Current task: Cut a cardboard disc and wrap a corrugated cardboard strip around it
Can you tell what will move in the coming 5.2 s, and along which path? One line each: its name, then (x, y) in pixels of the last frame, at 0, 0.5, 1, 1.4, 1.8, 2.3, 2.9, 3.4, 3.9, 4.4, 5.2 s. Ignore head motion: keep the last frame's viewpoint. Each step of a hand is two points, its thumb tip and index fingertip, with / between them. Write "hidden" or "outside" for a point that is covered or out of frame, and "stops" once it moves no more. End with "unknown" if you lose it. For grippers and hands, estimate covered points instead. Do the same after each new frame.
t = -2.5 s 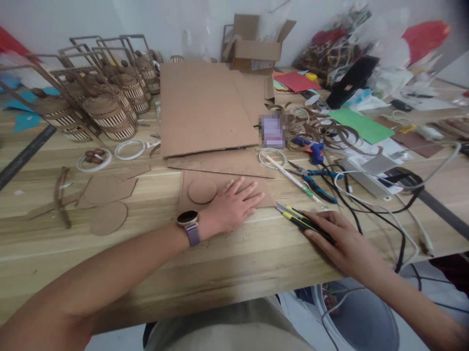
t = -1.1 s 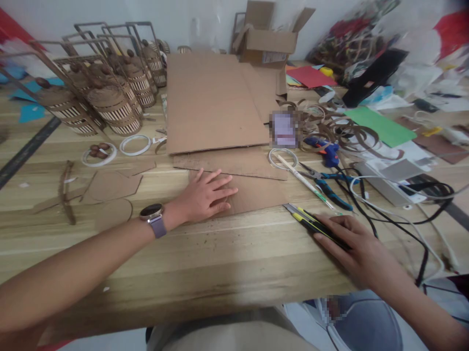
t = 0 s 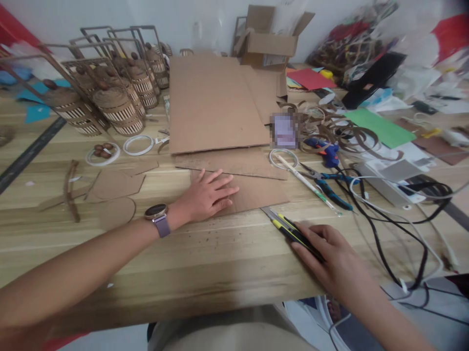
black and yellow utility knife: (292, 233) (288, 228) (278, 237) (267, 242) (258, 243) (243, 241) (230, 243) (232, 237) (225, 246) (219, 245) (222, 258)
right hand: (296, 245)/(291, 223) (289, 239)/(285, 220) (282, 246)/(279, 225) (270, 249)/(266, 227) (261, 251)/(256, 228) (248, 252)/(243, 229) (237, 252)/(232, 231) (241, 247)/(231, 230) (230, 255)/(225, 235) (228, 255)/(222, 237) (288, 205)/(285, 185)

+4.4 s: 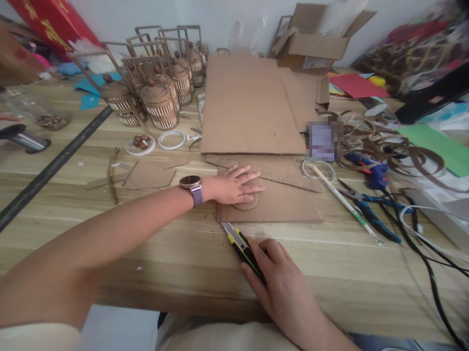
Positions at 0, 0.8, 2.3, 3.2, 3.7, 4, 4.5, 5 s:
black and yellow utility knife: (245, 253) (255, 267) stops
corrugated cardboard strip: hidden hidden (308, 215) (276, 195) (272, 195) (277, 197) (242, 178) (233, 182)
left hand: (251, 200)/(262, 189) (247, 226)/(264, 190) (272, 230)/(262, 246) (263, 211)/(258, 229) (268, 224)/(249, 227) (270, 222)/(256, 233) (260, 212)/(251, 217) (259, 211)/(248, 213)
right hand: (249, 264)/(245, 244) (319, 222)/(317, 201) (363, 202)/(354, 202) (270, 200)/(270, 212) (265, 205)/(263, 216) (270, 204)/(266, 217) (264, 218)/(261, 222) (265, 225)/(257, 227)

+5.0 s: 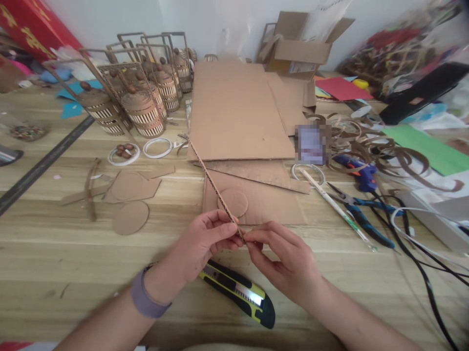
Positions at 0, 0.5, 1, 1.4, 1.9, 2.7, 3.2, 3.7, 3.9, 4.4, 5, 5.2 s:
corrugated cardboard strip: (218, 193) (223, 199) (233, 200) (235, 200) (236, 201) (240, 201) (233, 202) (239, 202) (247, 197) (239, 201) (244, 207) (244, 206)
left hand: (244, 226)/(235, 226) (248, 227)/(233, 229) (246, 230)/(236, 243) (243, 246)/(245, 255) (243, 249)/(245, 259) (241, 247)/(243, 258) (243, 246)/(245, 252) (236, 249)/(237, 262) (238, 245)/(238, 255) (236, 242)/(243, 251) (243, 244)/(243, 247) (245, 237)/(250, 244)
right hand: (252, 239)/(243, 242) (251, 242)/(245, 248) (256, 238)/(250, 247) (255, 242)/(249, 247) (256, 243)/(253, 254) (251, 248)/(249, 244) (257, 243)/(249, 249) (261, 241)/(257, 250) (261, 240)/(254, 247) (260, 241)/(254, 251) (265, 240)/(261, 249) (260, 241)/(255, 250)

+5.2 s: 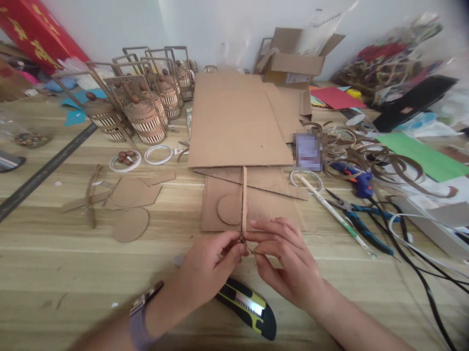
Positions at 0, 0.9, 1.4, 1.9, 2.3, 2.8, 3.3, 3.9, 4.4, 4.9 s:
corrugated cardboard strip: (244, 213) (247, 220) (247, 217) (250, 215) (245, 226) (241, 226) (244, 231) (247, 237) (242, 237) (241, 240)
thin brown paper liner strip: (252, 252) (259, 245) (258, 249) (256, 252) (266, 242) (264, 247) (277, 254) (281, 239) (275, 244) (280, 248)
left hand: (245, 244)/(250, 252) (246, 250)/(257, 260) (248, 246)/(258, 253) (251, 246)/(259, 241) (248, 248)/(258, 253) (250, 242)/(258, 245) (254, 249)/(261, 248) (253, 250)/(259, 262) (253, 245)/(259, 250) (252, 245)/(259, 249)
right hand: (260, 248)/(254, 257) (261, 240)/(258, 248) (260, 244)/(256, 252) (255, 248)/(252, 253) (264, 239)/(261, 246) (251, 246)/(250, 251) (262, 248)/(259, 258) (266, 239)/(256, 241) (256, 244)/(249, 248) (258, 247)/(252, 253)

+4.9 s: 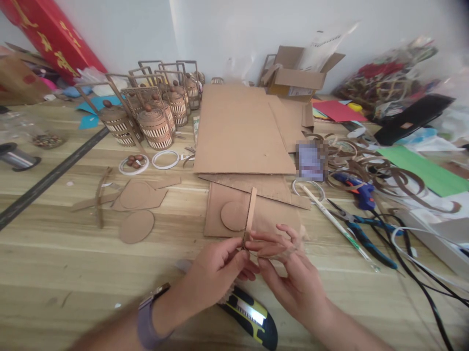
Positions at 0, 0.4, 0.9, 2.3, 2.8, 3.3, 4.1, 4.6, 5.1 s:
corrugated cardboard strip: (244, 246) (247, 252) (241, 249) (238, 256) (230, 286) (223, 292) (214, 301) (204, 309) (203, 314)
thin brown paper liner strip: (282, 254) (293, 247) (288, 250) (290, 247) (306, 246) (306, 233) (304, 232) (297, 224) (285, 238)
left hand: (255, 251)/(261, 256) (257, 256)/(263, 266) (251, 249)/(258, 252) (253, 246)/(260, 246) (256, 253)/(262, 245) (253, 252)/(263, 254) (255, 252)/(262, 254) (253, 252)/(261, 260) (253, 247)/(259, 248)
right hand: (261, 253)/(255, 259) (265, 247)/(258, 249) (254, 252)/(251, 256) (251, 252)/(252, 253) (263, 250)/(258, 254) (266, 245)/(259, 246) (268, 245)/(260, 247) (265, 244)/(261, 249) (254, 249)/(253, 252)

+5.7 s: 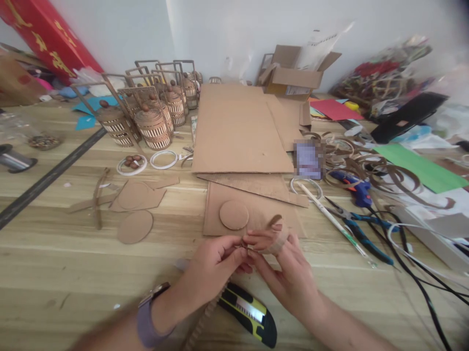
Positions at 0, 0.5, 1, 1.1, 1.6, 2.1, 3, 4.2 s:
small cardboard disc: (234, 214) (234, 214) (234, 214) (234, 214) (234, 214) (234, 214) (240, 216) (243, 209)
corrugated cardboard strip: (210, 308) (213, 308) (222, 290) (222, 292) (253, 272) (236, 245) (226, 228) (240, 207)
thin brown paper liner strip: (282, 237) (308, 202) (374, 168) (390, 159) hidden hidden hidden hidden
left hand: (253, 246)/(259, 246) (257, 254)/(258, 259) (257, 248)/(246, 259) (257, 248)/(246, 259) (265, 264)/(258, 287) (212, 244)/(221, 237) (226, 223)/(224, 224) (236, 209)/(247, 200)
right hand: (254, 250)/(251, 252) (291, 208)/(286, 210) (357, 199)/(358, 198) (377, 183)/(376, 182) (263, 258)/(261, 267) (265, 207)/(262, 210) (245, 215)/(239, 213) (237, 218)/(233, 219)

